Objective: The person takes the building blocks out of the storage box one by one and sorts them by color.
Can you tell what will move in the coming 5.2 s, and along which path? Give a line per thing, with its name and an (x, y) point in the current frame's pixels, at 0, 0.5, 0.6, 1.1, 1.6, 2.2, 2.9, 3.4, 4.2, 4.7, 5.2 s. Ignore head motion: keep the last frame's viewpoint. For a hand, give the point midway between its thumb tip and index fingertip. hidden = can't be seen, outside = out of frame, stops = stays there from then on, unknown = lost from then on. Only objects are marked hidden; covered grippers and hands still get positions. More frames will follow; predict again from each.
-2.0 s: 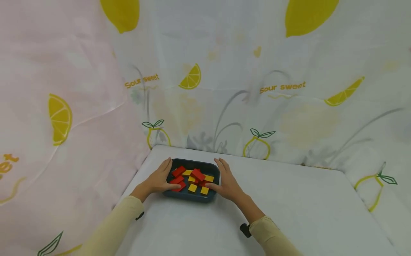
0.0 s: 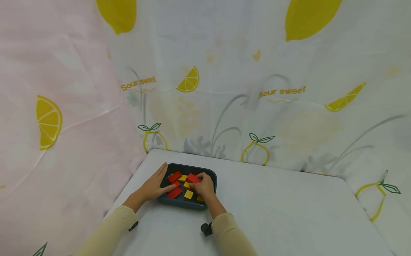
red rectangular block: (193, 178) (193, 175) (192, 174) (186, 174) (188, 174) (198, 172) (228, 170) (225, 179) stops
right hand: (189, 181) (187, 177) (186, 176) (182, 177) (183, 176) (195, 174) (226, 173) (222, 180) stops

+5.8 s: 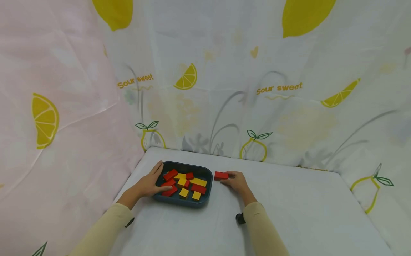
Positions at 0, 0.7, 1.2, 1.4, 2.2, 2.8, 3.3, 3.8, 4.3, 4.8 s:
red rectangular block: (170, 175) (170, 175) (170, 175) (170, 175) (170, 175) (169, 175) (169, 176) (176, 172) (181, 173) (189, 169)
right hand: (219, 179) (219, 178) (223, 175) (226, 164) (171, 172) (165, 174) (166, 177) (172, 174) (177, 174) (185, 170)

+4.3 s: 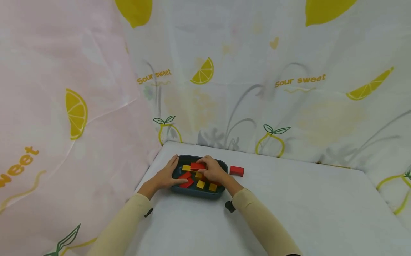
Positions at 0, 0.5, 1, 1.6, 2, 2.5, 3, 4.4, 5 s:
red rectangular block: (198, 166) (205, 163) (237, 159) (255, 167) (259, 172) (252, 175) stops
right hand: (193, 168) (202, 164) (233, 160) (252, 169) (255, 174) (249, 176) (248, 175) stops

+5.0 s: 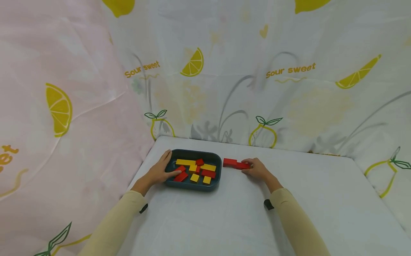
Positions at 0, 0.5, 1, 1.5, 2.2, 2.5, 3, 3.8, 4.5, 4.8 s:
right hand: (239, 167) (239, 167) (239, 167) (238, 167) (243, 158) (230, 154) (192, 161) (172, 168) (172, 172) (172, 173)

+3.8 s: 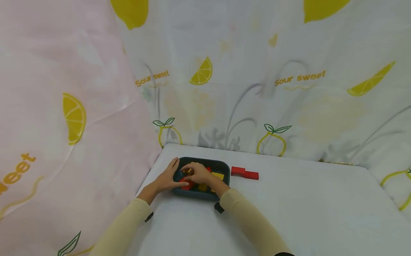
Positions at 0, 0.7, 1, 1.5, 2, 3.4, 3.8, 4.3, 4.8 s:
red rectangular block: (185, 180) (185, 180) (185, 180) (183, 179) (185, 177) (206, 163) (222, 159) (239, 160) (263, 167)
right hand: (180, 175) (180, 179) (179, 180) (179, 182) (182, 178) (202, 165) (218, 162) (235, 163) (260, 170)

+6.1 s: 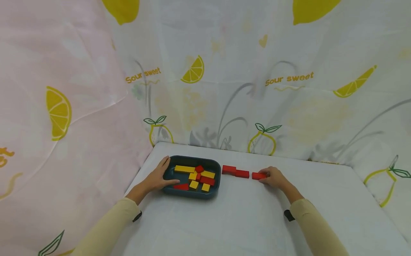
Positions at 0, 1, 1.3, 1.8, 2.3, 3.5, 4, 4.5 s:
right hand: (256, 178) (254, 177) (253, 177) (253, 177) (253, 177) (241, 159) (202, 165) (179, 178)

